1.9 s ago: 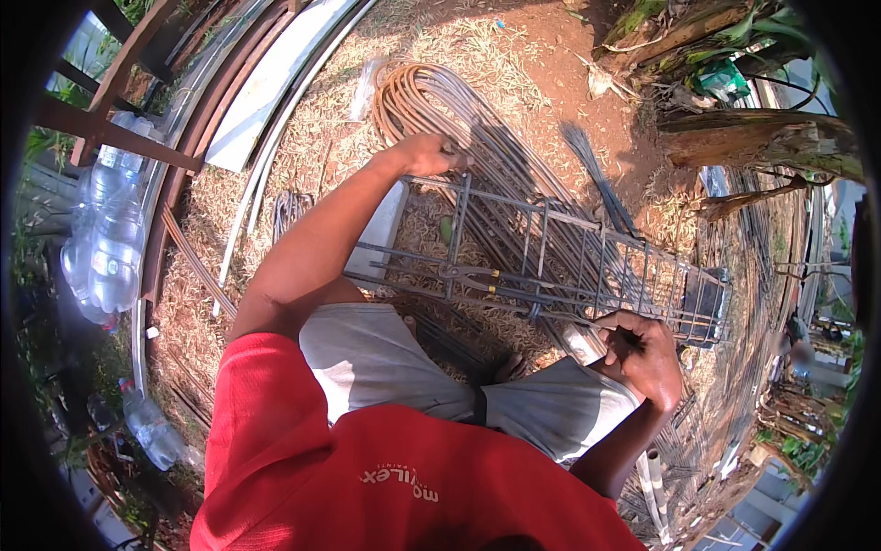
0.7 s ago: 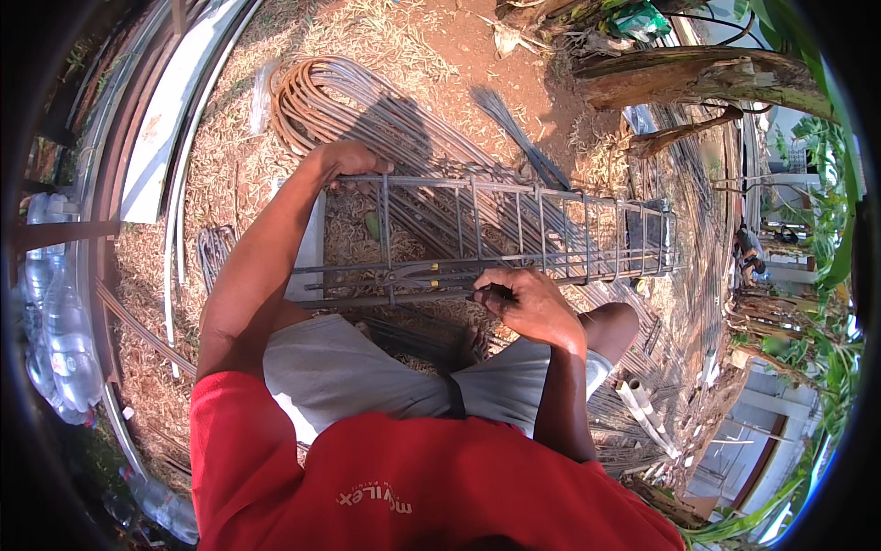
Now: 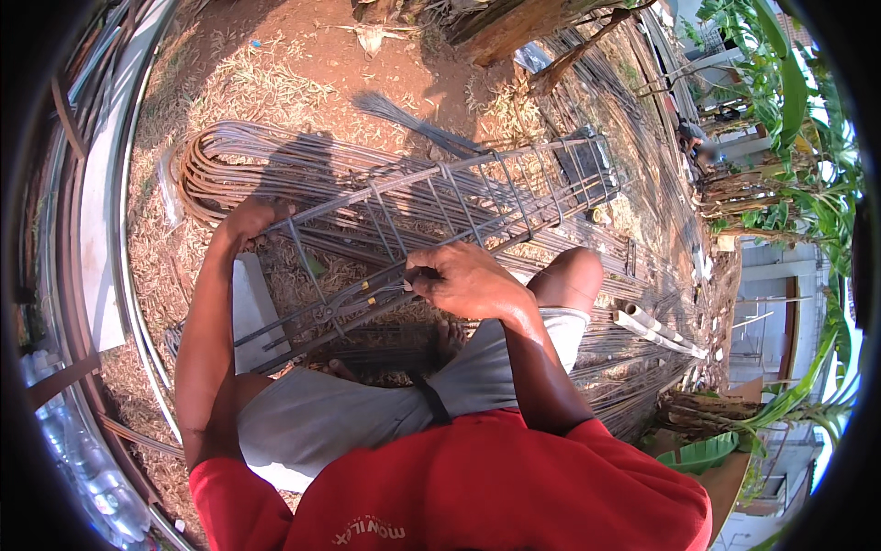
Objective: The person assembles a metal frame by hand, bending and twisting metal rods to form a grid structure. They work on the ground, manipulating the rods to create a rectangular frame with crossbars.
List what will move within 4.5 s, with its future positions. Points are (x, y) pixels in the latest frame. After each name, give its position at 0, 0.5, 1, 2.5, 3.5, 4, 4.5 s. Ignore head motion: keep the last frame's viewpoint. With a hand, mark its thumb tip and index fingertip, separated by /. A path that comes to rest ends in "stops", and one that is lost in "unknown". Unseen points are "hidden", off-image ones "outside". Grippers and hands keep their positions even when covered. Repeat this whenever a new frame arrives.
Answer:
thin metal tie wire: (405, 275) (365, 258) (359, 235) (297, 212) (292, 211) (279, 216) (274, 227)
left hand: (293, 206)/(286, 220) (296, 204)/(291, 212) (300, 201)/(299, 207) (292, 181)/(289, 178) (281, 224)/(281, 219) (263, 239)/(268, 227) (264, 246)/(263, 234)
right hand: (417, 285)/(413, 279) (375, 258)/(367, 257) (358, 244)/(351, 238) (293, 210)/(306, 230) (295, 206)/(295, 223) (282, 213)/(293, 226) (279, 222)/(287, 241)

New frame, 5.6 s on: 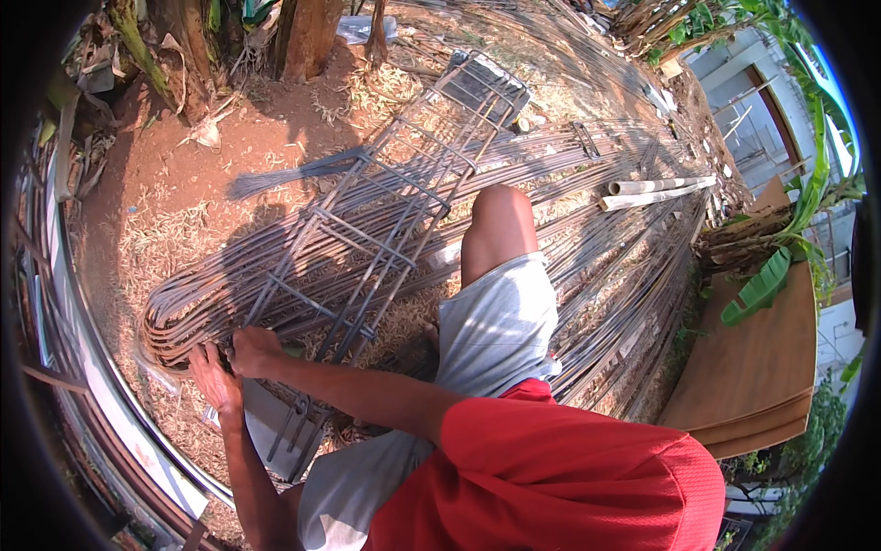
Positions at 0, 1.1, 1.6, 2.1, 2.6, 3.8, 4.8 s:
thin metal tie wire: (227, 353) (227, 351) (231, 351) (233, 345) (230, 328) (229, 330) (216, 338)
left hand: (231, 361)/(205, 343) (215, 339)/(217, 340) (220, 340)/(224, 339) (223, 338)/(227, 338) (224, 332)/(231, 334) (227, 326)/(230, 320) (218, 329)/(227, 324)
right hand: (235, 358)/(245, 354) (232, 353)/(248, 353) (228, 355)/(248, 349) (243, 353)/(253, 346) (231, 313)/(231, 307) (229, 333)/(223, 325) (230, 341)/(229, 339)

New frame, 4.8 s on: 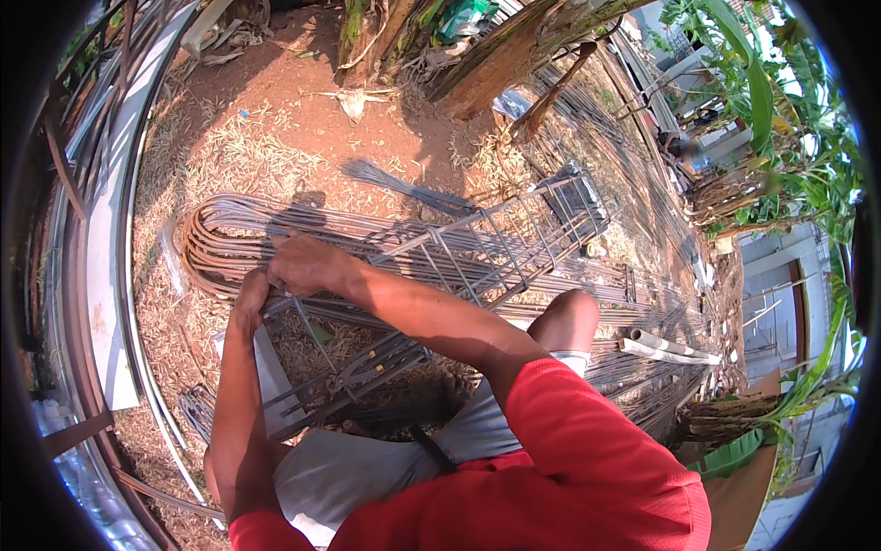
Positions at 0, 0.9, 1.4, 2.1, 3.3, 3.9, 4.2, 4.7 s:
pliers with black and yellow handles: (376, 362) (376, 362) (380, 322) (336, 236) (334, 262) (338, 256) (344, 279) (342, 287)
left hand: (275, 269)/(286, 271) (296, 302)/(292, 284) (298, 301)/(295, 283) (304, 294)/(300, 277) (306, 295)/(303, 279) (305, 299)/(301, 280) (303, 298)/(300, 280) (295, 302)/(295, 280)
right hand: (287, 287)/(287, 285) (372, 334)/(368, 316) (402, 326)/(400, 317) (363, 212)/(359, 215) (349, 287)/(354, 267) (341, 270)/(349, 255) (355, 303)/(368, 287) (348, 306)/(367, 293)

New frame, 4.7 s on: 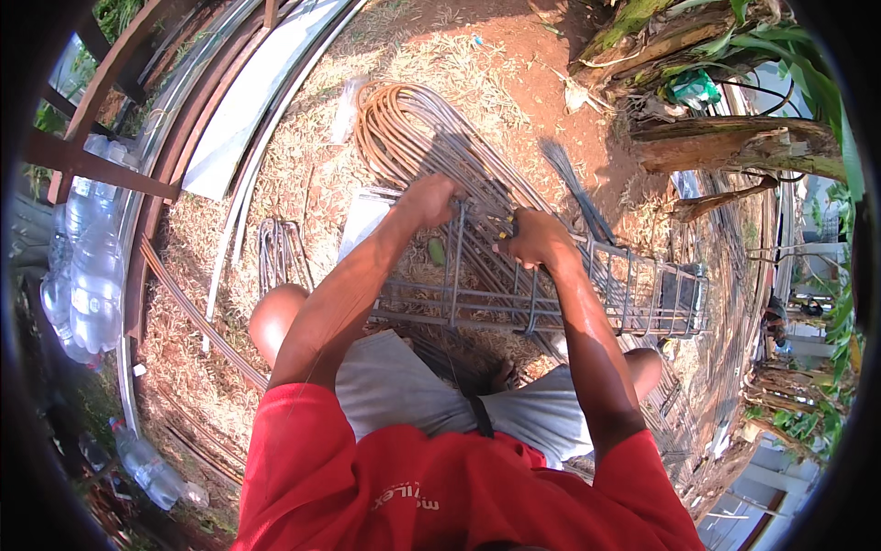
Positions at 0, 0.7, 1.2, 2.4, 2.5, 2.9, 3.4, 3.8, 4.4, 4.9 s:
pliers with black and yellow handles: (507, 230) (529, 183) (508, 153) (509, 124) (495, 147) (507, 152) (520, 186) (555, 222) (566, 263) (528, 263)
left hand: (450, 214)/(461, 198) (510, 206)/(514, 183) (515, 190)/(510, 180) (505, 160)/(501, 151) (506, 164)/(504, 156) (523, 178)/(517, 155) (520, 209)/(518, 180) (543, 238)/(528, 207) (537, 279)/(537, 258) (518, 291)/(513, 258)
right hand: (502, 248)/(523, 248) (516, 254)/(510, 222) (511, 107)/(520, 100) (498, 92)/(498, 117) (498, 93)/(498, 113) (510, 96)/(512, 123) (569, 163)/(551, 167) (607, 198)/(585, 198) (614, 231)/(586, 249) (663, 259)/(637, 266)

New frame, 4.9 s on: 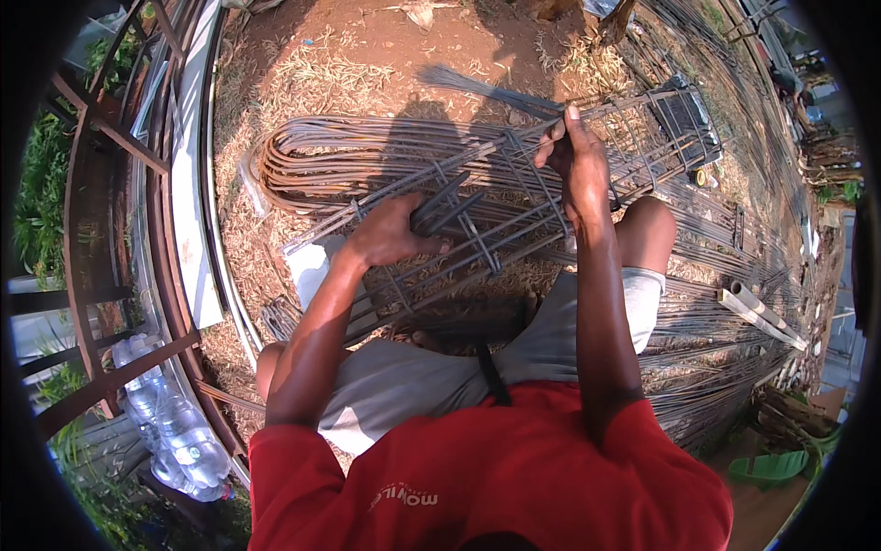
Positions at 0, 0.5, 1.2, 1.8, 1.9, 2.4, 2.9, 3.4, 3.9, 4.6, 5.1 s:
pliers with black and yellow handles: (434, 216) (431, 244) (423, 249) (415, 255) stops
thin metal tie wire: (566, 117) (591, 144) (522, 216) (504, 205) (484, 208) (508, 242) (515, 226) (525, 223) (503, 235) (499, 236) (519, 259)
left hand: (445, 247)/(429, 216) (432, 265)/(428, 229) (482, 227)/(491, 222) (473, 206)/(478, 205) (465, 194)/(467, 193) (483, 206)/(486, 221) (486, 204)/(485, 217) (501, 241)/(491, 250) (467, 223)/(472, 236) (474, 222)/(474, 233) (481, 231)/(482, 243)
right hand: (574, 108)/(553, 136) (613, 118)/(595, 150) (553, 215)/(557, 222) (529, 206)/(521, 213) (517, 228)/(503, 232) (537, 260)/(533, 270) (551, 250)/(550, 256) (551, 214)/(555, 223) (536, 239)/(538, 237) (545, 252)/(543, 250) (556, 285)/(555, 282)

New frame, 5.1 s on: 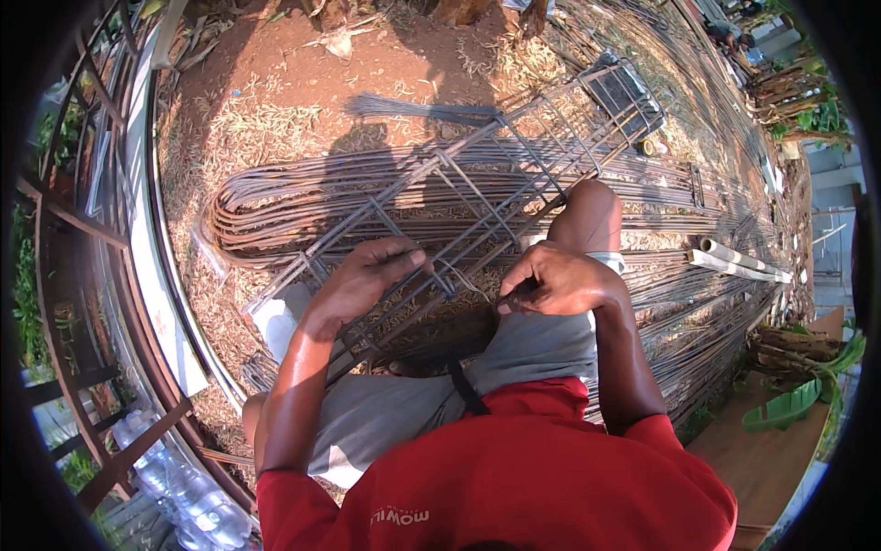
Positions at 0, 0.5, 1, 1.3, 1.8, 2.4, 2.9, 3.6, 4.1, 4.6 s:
thin metal tie wire: (467, 281) (460, 273) (458, 215) (453, 210) (398, 208) (374, 197) (370, 206) (362, 208) (362, 200) (379, 199)
left hand: (423, 262)/(428, 272) (445, 281)/(447, 275) (350, 195)/(342, 195) (372, 187)/(366, 199) (376, 189)/(366, 202) (362, 179)/(362, 183) (363, 220)/(360, 214) (353, 220)/(342, 206) (354, 201)/(358, 203) (369, 186)/(367, 187)
right hand: (509, 298)/(509, 295) (464, 280)/(467, 276) (463, 219)/(467, 214) (461, 211)/(459, 208) (408, 202)/(403, 202) (370, 207)/(384, 209) (371, 201)/(384, 202) (372, 203)/(383, 204) (373, 209)/(382, 204) (389, 203)/(394, 201)

